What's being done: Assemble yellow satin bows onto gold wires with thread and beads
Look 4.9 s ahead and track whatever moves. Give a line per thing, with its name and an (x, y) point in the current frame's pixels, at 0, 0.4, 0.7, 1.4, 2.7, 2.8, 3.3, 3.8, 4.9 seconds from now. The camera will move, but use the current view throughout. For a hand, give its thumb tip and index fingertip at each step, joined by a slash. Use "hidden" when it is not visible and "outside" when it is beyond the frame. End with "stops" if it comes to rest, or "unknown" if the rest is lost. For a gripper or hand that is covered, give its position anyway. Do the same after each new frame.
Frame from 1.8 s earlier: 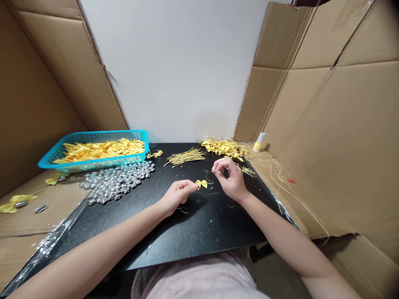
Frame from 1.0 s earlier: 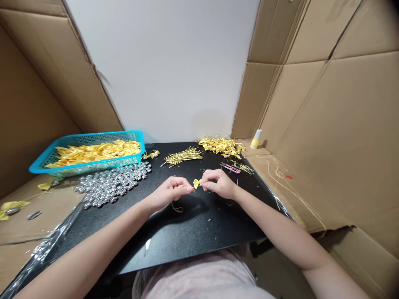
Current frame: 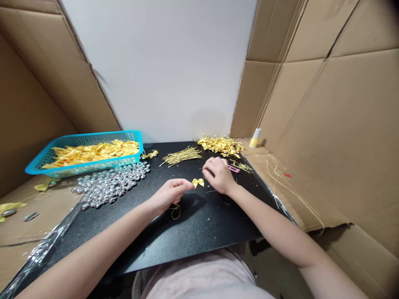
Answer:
pink thread snips: (233, 169) (226, 166) (226, 166) (215, 160) (194, 180) stops
right hand: (205, 172)/(205, 173) (225, 166)/(229, 166) (226, 165)/(228, 167) (214, 159)/(214, 162) (199, 180)/(201, 186) stops

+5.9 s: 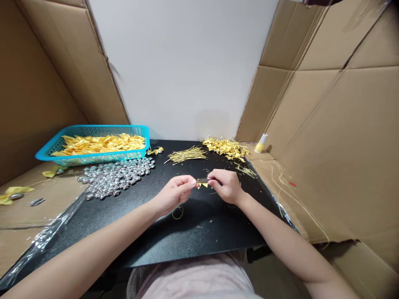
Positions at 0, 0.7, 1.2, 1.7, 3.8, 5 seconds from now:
pink thread snips: (206, 180) (213, 167) (220, 168) hidden (226, 169) (226, 169)
needle with yellow thread: (178, 212) (177, 212) (175, 207) (178, 185) hidden hidden
left hand: (198, 182)/(195, 189) (197, 181)/(195, 187) (190, 173)/(188, 176) (193, 145)/(190, 149) (282, 179)/(281, 180) (295, 180)/(298, 177)
right hand: (207, 181)/(208, 184) (217, 167)/(216, 172) (219, 169)/(221, 169) (210, 168)/(211, 161) unknown

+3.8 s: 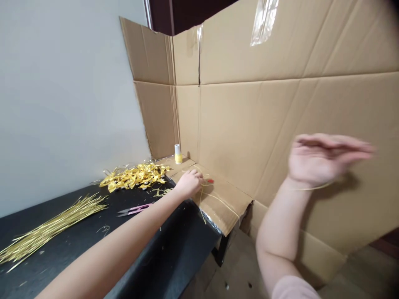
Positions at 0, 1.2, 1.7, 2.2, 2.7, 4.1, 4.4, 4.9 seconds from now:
needle with yellow thread: hidden (347, 207) (240, 183) outside outside outside (89, 272) (113, 266)
left hand: (202, 186)/(202, 186) (210, 182)/(211, 177) (161, 262)/(177, 241) outside outside outside/(47, 266) (85, 270)/(87, 258) (91, 271)/(88, 273)

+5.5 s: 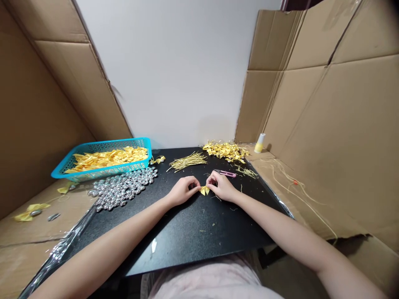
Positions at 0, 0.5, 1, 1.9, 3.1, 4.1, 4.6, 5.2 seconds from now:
yellow satin bow: (204, 190) (203, 187) (202, 178) (206, 189) (204, 191) (204, 186) (204, 183) (204, 177)
left hand: (201, 188)/(199, 190) (202, 185)/(200, 186) (199, 184)/(199, 183) (201, 187)/(205, 185) (202, 190)/(201, 192) (201, 186)/(198, 189) (200, 181)/(198, 183) (200, 177)/(197, 175)
right hand: (207, 186)/(210, 185) (207, 183)/(211, 181) (200, 185)/(211, 182) (208, 189)/(213, 184) (209, 188)/(210, 190) (206, 184)/(211, 179) (208, 181)/(213, 177) (210, 178)/(217, 181)

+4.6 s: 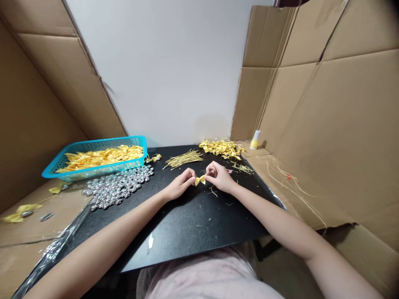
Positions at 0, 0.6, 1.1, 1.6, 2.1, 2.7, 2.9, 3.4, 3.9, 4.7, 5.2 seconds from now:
yellow satin bow: (200, 179) (200, 173) (197, 186) (194, 172) (183, 121) (174, 114) (179, 118) (178, 134) (180, 130) (183, 140) (181, 121)
needle with yellow thread: (213, 190) (213, 190) (206, 196) (213, 189) (207, 174) (187, 179) (191, 177) (197, 180) (195, 191) (197, 189) (200, 186)
left hand: (196, 178)/(195, 179) (195, 173)/(193, 172) (196, 186)/(197, 188) (197, 176)/(195, 174) (190, 127)/(184, 128) (184, 124)/(181, 127) (182, 124)/(181, 128) (179, 135)/(175, 149) (177, 135)/(180, 142) (181, 144)/(187, 142) (183, 131)/(180, 125)
right hand: (204, 177)/(209, 174) (206, 174)/(212, 177) (204, 187)/(205, 194) (210, 169)/(214, 180) (197, 126)/(203, 142) (185, 129)/(179, 141) (189, 126)/(182, 136) (189, 133)/(188, 147) (191, 137)/(186, 149) (188, 144)/(192, 157) (190, 134)/(200, 150)

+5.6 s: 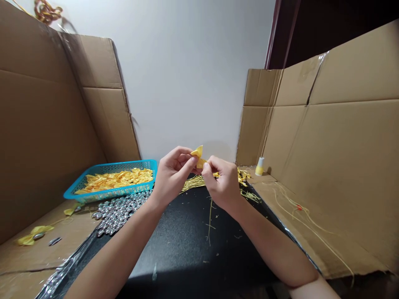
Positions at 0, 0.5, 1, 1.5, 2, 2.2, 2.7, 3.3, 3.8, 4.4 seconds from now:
yellow satin bow: (199, 156) (199, 158) (200, 160) (199, 163) (201, 163) (203, 164) (204, 166) (206, 161) (198, 156) (194, 156)
needle with yellow thread: (210, 218) (215, 220) (211, 220) (209, 220) (212, 218) (210, 219) (209, 216) (212, 216) (211, 206) (203, 206)
left hand: (200, 158)/(197, 159) (200, 162)/(196, 163) (201, 164)/(196, 168) (197, 169)/(196, 170) (197, 169)/(196, 165) (197, 172)/(199, 169) (200, 173)/(201, 171) (205, 165)/(199, 166) (198, 159)/(201, 159) (194, 154)/(193, 160)
right hand: (206, 165)/(213, 179) (206, 166)/(215, 179) (206, 167)/(214, 179) (204, 168)/(208, 181) (205, 169)/(206, 182) (206, 170)/(206, 181) (207, 171)/(208, 182) (212, 165)/(209, 173) (202, 160)/(198, 170) (193, 171)/(194, 178)

